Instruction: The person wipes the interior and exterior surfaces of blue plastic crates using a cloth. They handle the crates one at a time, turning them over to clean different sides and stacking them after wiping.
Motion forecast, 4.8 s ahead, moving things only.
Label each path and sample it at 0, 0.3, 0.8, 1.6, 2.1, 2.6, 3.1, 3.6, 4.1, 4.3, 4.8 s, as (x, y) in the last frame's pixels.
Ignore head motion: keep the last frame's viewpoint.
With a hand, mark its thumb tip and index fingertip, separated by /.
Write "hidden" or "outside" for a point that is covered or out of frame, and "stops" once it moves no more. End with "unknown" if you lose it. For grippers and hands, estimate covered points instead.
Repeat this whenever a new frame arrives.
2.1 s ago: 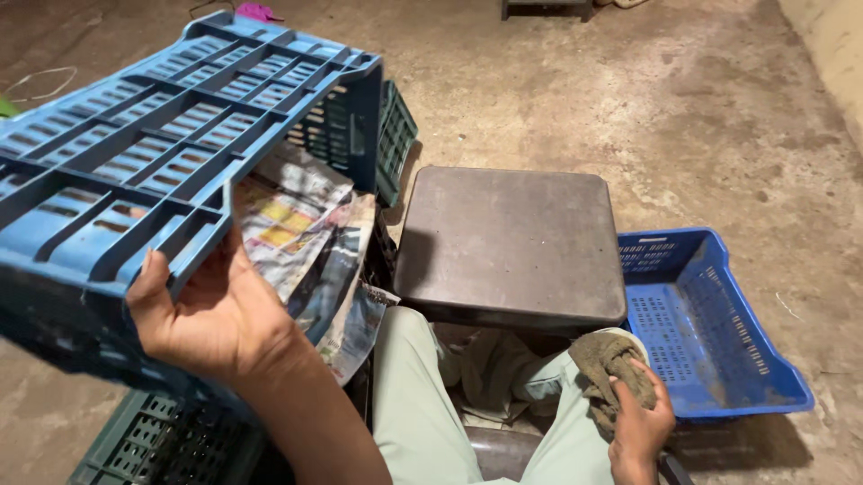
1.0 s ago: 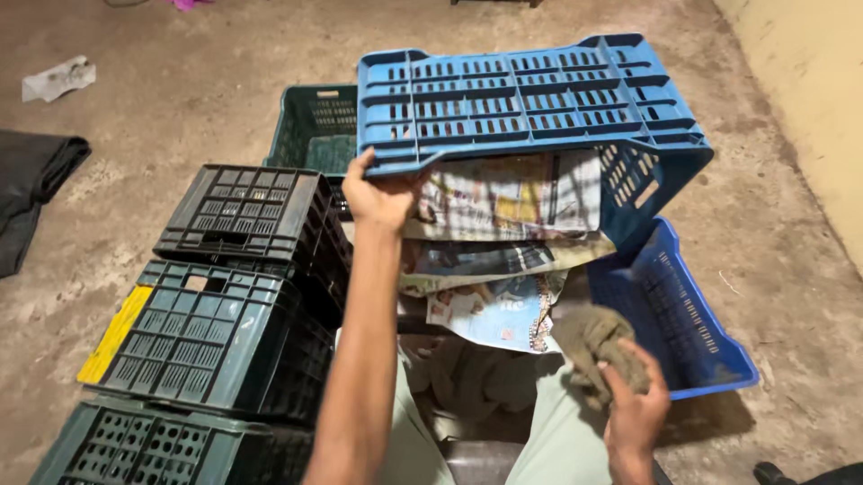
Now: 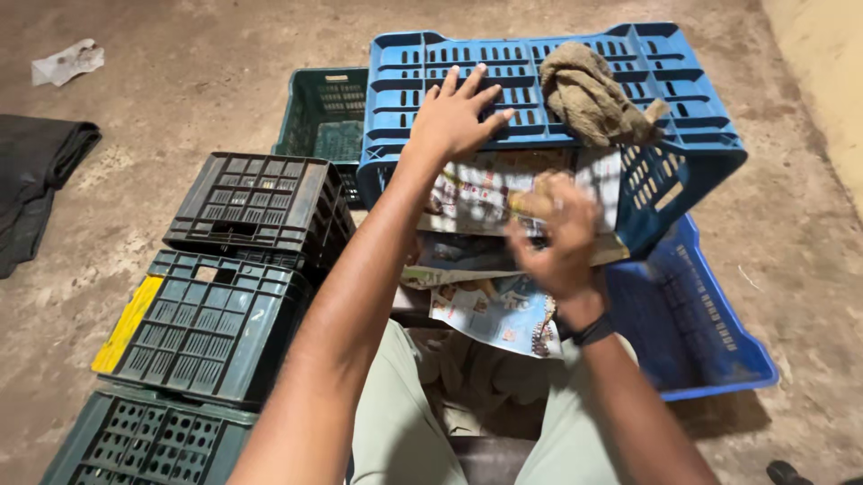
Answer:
light blue plastic crate: (539, 141) (546, 139) (546, 142) (541, 131) (538, 127) (525, 143) (524, 145) (528, 139) (532, 141) (532, 143) (563, 245)
brown wiping cloth: (593, 97) (593, 97) (593, 97) (593, 97) (593, 97) (593, 97) (593, 97) (593, 97) (593, 97) (593, 97) (712, 282)
bunch of newspaper sheets: (510, 242) (517, 231) (520, 221) (562, 286) (673, 381) outside outside (809, 205) (838, 285) stops
left hand: (509, 114)/(497, 83) (514, 114)/(493, 84) (512, 114)/(489, 88) (510, 102)/(487, 85) (509, 105)/(488, 80) (515, 120)/(488, 80) (510, 131)/(487, 84) (513, 134)/(485, 86) (517, 128)/(488, 88) (525, 143)/(496, 96) (415, 235)/(364, 205)
right hand: (513, 227)/(522, 193) (470, 305)/(459, 233) (486, 253)/(466, 234) (599, 304)/(564, 286) outside/(752, 472) (829, 333)/(807, 292) (811, 251)/(840, 231) (794, 259)/(839, 248) (782, 186)/(793, 172) (707, 128)/(735, 84) (709, 304)/(767, 282)

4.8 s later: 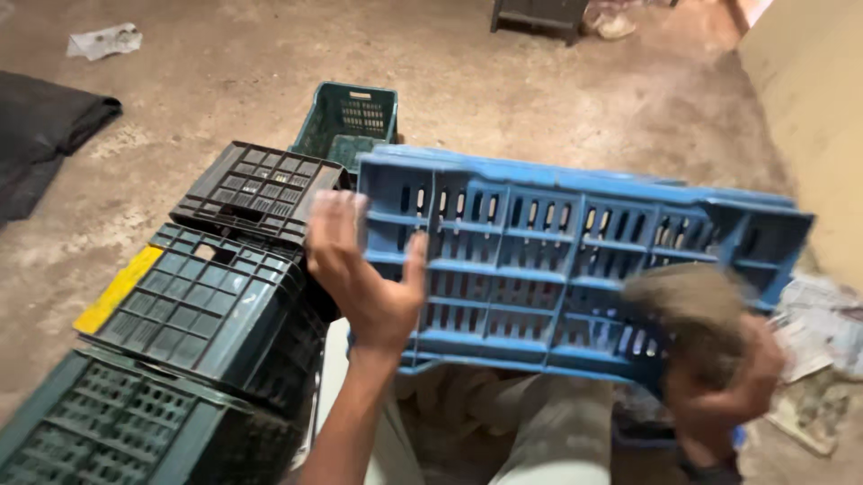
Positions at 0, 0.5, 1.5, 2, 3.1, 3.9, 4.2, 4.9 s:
light blue plastic crate: (560, 267) (538, 243) (495, 238) (493, 242) (489, 228) (487, 219) stops
brown wiping cloth: (694, 317) (744, 294) (713, 259) (606, 229) (595, 151) (599, 154) (605, 120) (595, 191)
left hand: (424, 239)/(379, 205) (351, 250)/(356, 237) (486, 203)/(483, 184) (544, 206)/(536, 189) (547, 199)/(535, 166) (540, 204)/(534, 166) (543, 203)/(535, 164) (552, 202)/(534, 161)
right hand: (690, 339)/(744, 320) (755, 312)/(765, 290) (712, 294)/(756, 258) (591, 259)/(597, 213) (599, 162)/(596, 133) (611, 171)/(606, 138) (616, 138)/(615, 106) (603, 221)/(593, 190)

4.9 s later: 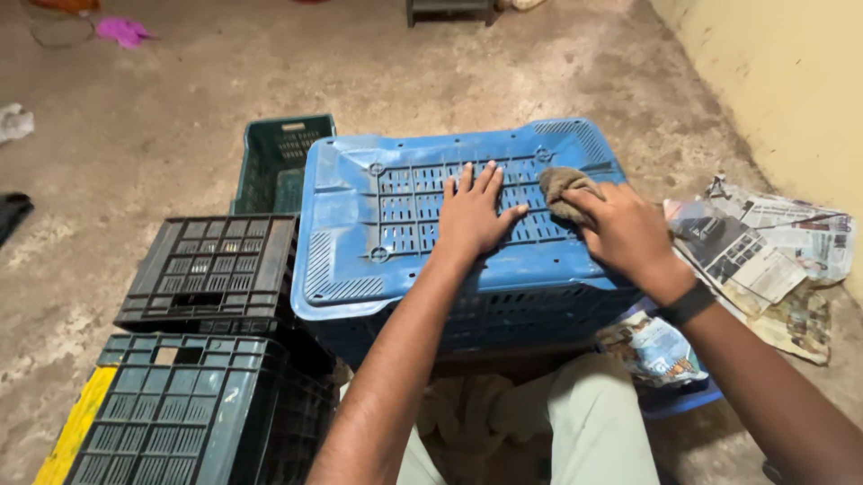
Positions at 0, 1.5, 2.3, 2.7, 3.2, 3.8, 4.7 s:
brown wiping cloth: (569, 193) (601, 166) (522, 244) (619, 230) (473, 269) (593, 240) (597, 229)
left hand: (527, 209)/(498, 169) (527, 212)/(494, 171) (526, 214)/(497, 173) (508, 210)/(490, 173) (427, 193)/(422, 172) (435, 192)/(421, 173) (409, 174)/(408, 158)
right hand: (583, 221)/(567, 192) (624, 171)/(607, 141) (537, 275)/(508, 245) (647, 254)/(635, 219) (448, 286)/(424, 258) (622, 255)/(596, 232) (636, 249)/(600, 223)

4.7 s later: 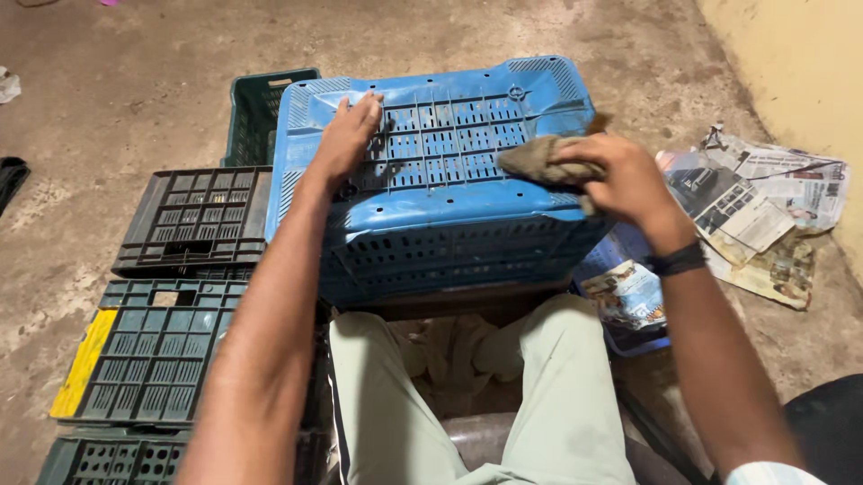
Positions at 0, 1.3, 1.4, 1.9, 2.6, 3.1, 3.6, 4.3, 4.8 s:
light blue plastic crate: (438, 178) (460, 175) (460, 173) (467, 179) (464, 180) (467, 173) (474, 171) (467, 179) (472, 179)
brown wiping cloth: (550, 162) (520, 185) (517, 183) (335, 190) (335, 196) (318, 160) (330, 116) (361, 167) (338, 113)
left hand: (374, 113)/(375, 98) (304, 125)/(302, 109) (296, 119)/(298, 108) (246, 119)/(294, 103) (263, 114)/(315, 114) (243, 117)/(299, 108) (286, 114)/(271, 99) (314, 126)/(295, 102) (313, 124)/(286, 104)
right hand: (587, 182)/(552, 155) (528, 219)/(505, 185) (521, 215)/(503, 182) (307, 205)/(273, 185) (362, 228)/(314, 218) (322, 175)/(279, 157) (321, 116)/(292, 90) (388, 178)/(357, 152) (323, 115)/(300, 89)

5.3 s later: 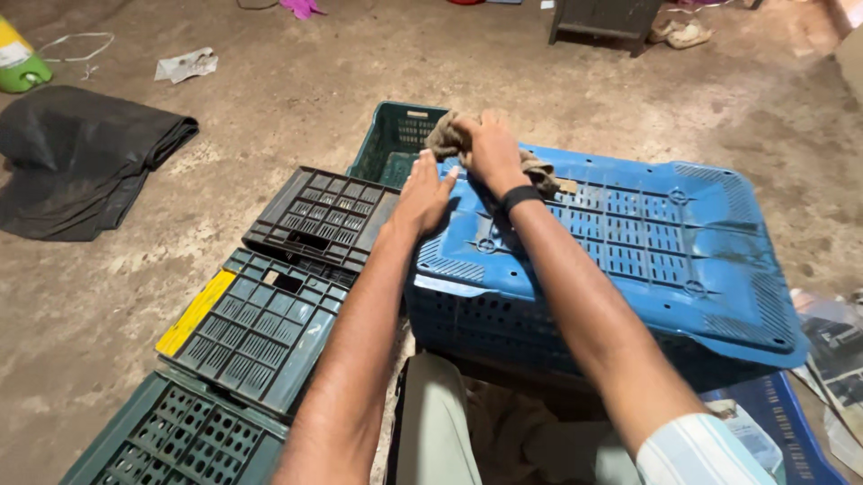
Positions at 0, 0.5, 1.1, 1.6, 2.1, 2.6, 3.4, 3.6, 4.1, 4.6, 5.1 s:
light blue plastic crate: (600, 263) (587, 262) (604, 264) (601, 265) (594, 263) (609, 264) (586, 262) (582, 264) (598, 266) (583, 263) (584, 266)
brown wiping cloth: (472, 145) (482, 195) (463, 140) (479, 133) (633, 160) (503, 140) (621, 150) (671, 164) (551, 148) (541, 149) (732, 200)
left hand: (454, 171)/(428, 150) (446, 181)/(424, 154) (459, 199)/(434, 165) (458, 199)/(436, 173) (460, 202)/(436, 173) (460, 198)/(438, 167) (455, 199)/(436, 168) stops
right hand: (466, 149)/(456, 122) (486, 214)/(471, 190) (467, 136)/(451, 115) (505, 136)/(496, 111) (648, 164)/(647, 136) (471, 132)/(464, 114) (631, 156)/(612, 135) (685, 169)/(671, 146) (546, 151)/(541, 129) (552, 186)/(540, 148) (750, 219)/(739, 191)

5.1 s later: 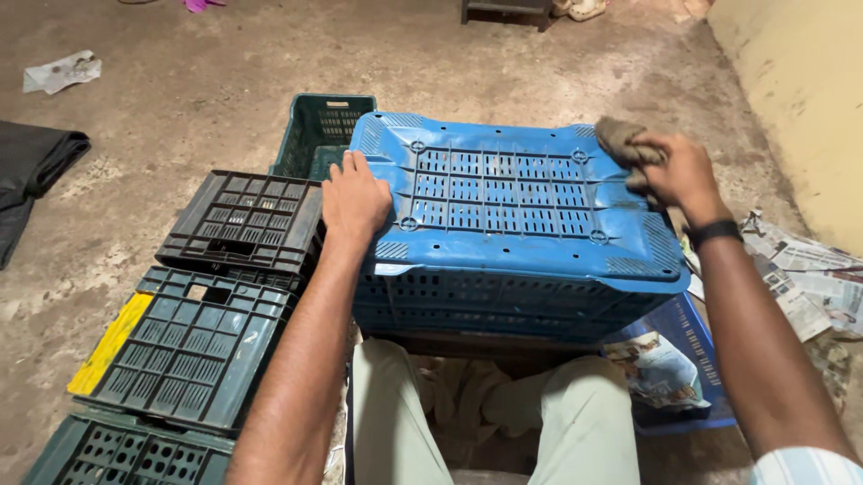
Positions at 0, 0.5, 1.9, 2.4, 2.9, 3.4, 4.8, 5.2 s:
light blue plastic crate: (510, 226) (500, 231) (512, 222) (504, 224) (503, 223) (526, 219) (528, 215) (521, 224)
brown wiping cloth: (627, 148) (604, 180) (503, 164) (471, 173) (563, 239) (430, 198) (361, 208) (415, 257)
left hand: (375, 179)/(353, 153) (391, 182)/(374, 148) (467, 192)/(442, 154) (425, 152)/(403, 136) (412, 165)/(381, 144) (368, 145)/(383, 140) (363, 137)/(382, 141) (385, 148)/(368, 144)
right hand: (643, 163)/(632, 139) (620, 202)/(602, 174) (497, 165)/(485, 140) (474, 198)/(455, 181) (594, 271)/(561, 235) (399, 213)/(378, 187) (351, 246)/(332, 241) (444, 309)/(407, 287)

